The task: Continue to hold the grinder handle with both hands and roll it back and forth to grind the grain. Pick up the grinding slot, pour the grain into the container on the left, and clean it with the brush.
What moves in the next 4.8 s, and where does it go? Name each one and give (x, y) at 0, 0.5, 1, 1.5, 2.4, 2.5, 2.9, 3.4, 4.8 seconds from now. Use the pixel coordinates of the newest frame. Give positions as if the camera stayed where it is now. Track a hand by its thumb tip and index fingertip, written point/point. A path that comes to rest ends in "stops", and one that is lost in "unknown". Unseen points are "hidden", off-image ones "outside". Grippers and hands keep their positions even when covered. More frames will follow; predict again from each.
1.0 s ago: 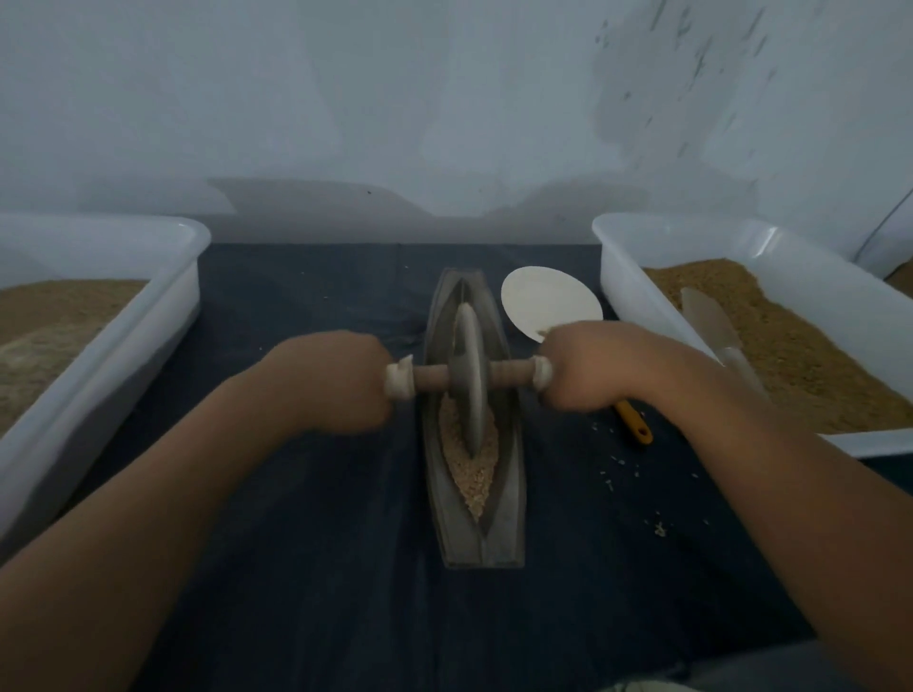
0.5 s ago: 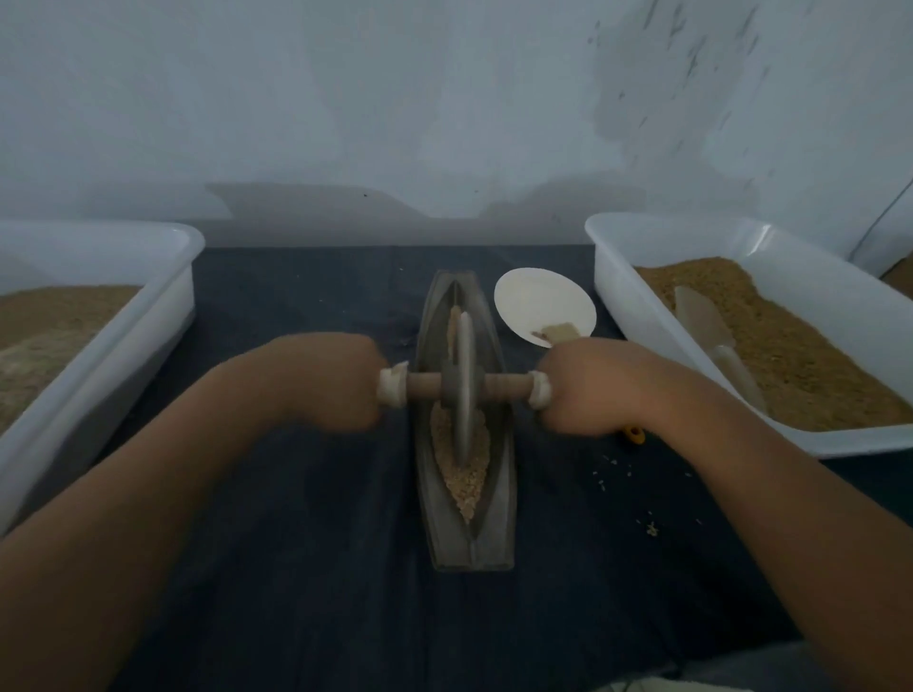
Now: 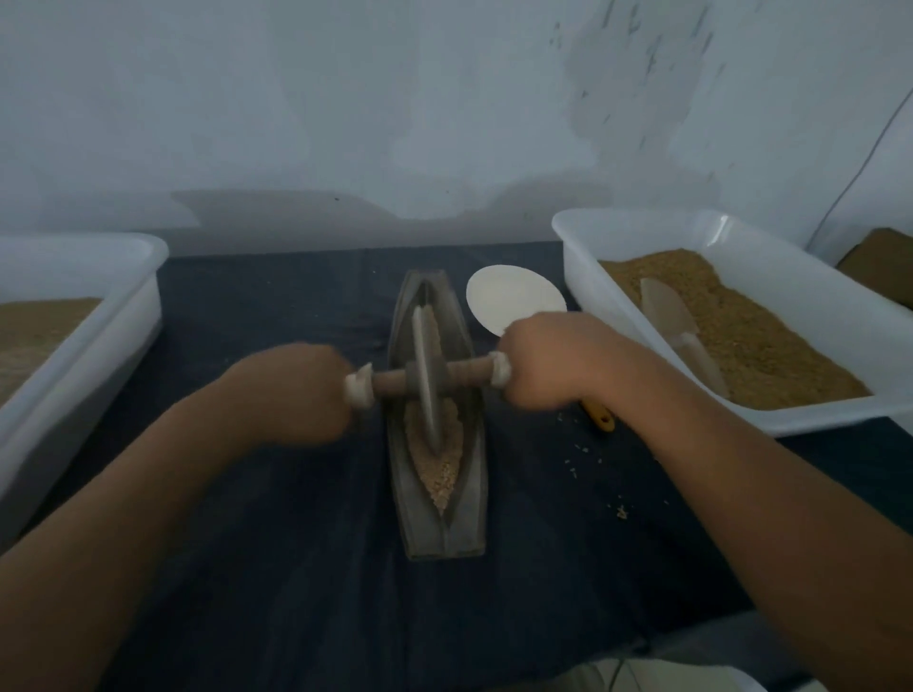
metal grinding wheel with wrapped wooden handles: (428, 378) (433, 342) (428, 332) (425, 390) (275, 349) (258, 363) (231, 377) (228, 386) (228, 386)
boat-shaped metal grinding trough: (437, 421) (437, 421) (437, 421) (437, 421) (437, 421) (437, 421) (439, 428) (437, 444) outside
orange-handled brush: (596, 411) (596, 411) (596, 411) (596, 411) (596, 411) (596, 411) (596, 411) (596, 411) (344, 262)
left hand: (344, 416)/(323, 413) (365, 367)/(338, 365) (361, 353)/(341, 356) (355, 417)/(335, 425) (303, 416)/(289, 446) (283, 422)/(273, 454) (250, 410)/(245, 455) (409, 378)/(446, 400) outside
right hand: (511, 384)/(524, 390) (497, 352)/(509, 358) (491, 331)/(507, 339) (506, 385)/(516, 393) (487, 419)/(492, 379) (475, 419)/(481, 399) (454, 414)/(449, 430) (467, 426)/(463, 447) (401, 292)/(380, 276)

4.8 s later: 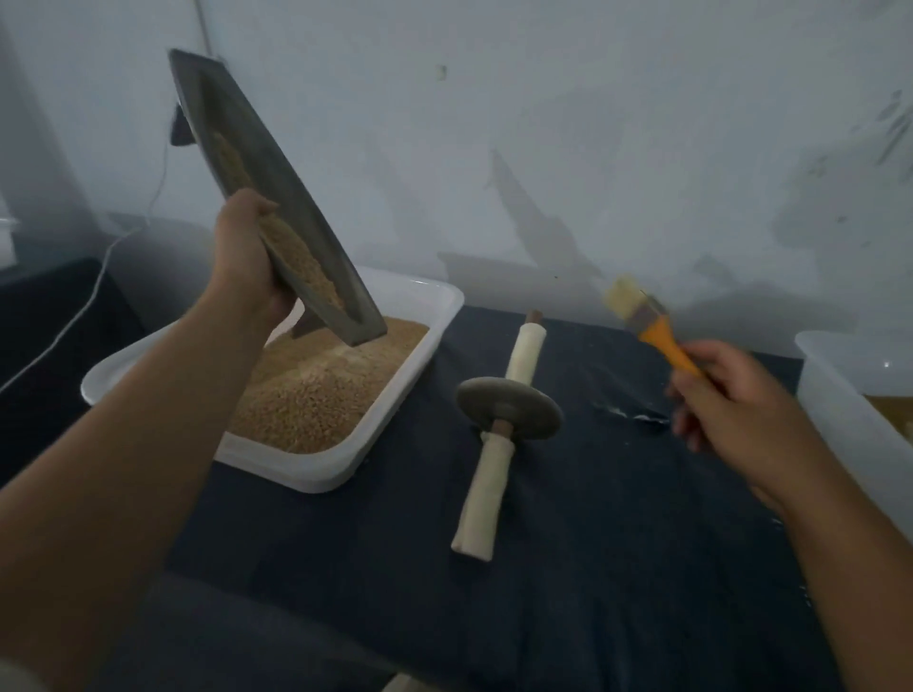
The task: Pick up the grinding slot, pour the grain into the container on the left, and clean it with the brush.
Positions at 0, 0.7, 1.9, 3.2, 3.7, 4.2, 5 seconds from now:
boat-shaped metal grinding trough: (275, 204) (298, 159) (306, 167) (335, 157) (302, 139) (610, 344) (647, 496)
orange-handled brush: (666, 342) (370, 116) (368, 248) (384, 285) (565, 212) outside (841, 468)
left hand: (280, 210)/(295, 210) (314, 183)/(293, 173) (315, 160)/(299, 164) (350, 168)/(318, 150) (347, 178)/(316, 151) (613, 272)/(649, 306) (622, 443)/(600, 481)
right hand: (677, 373)/(665, 356) (405, 161)/(396, 138) (403, 249)/(377, 237) (412, 281)/(382, 282) (565, 243)/(544, 249) (763, 317)/(754, 363) (692, 482)/(696, 470)

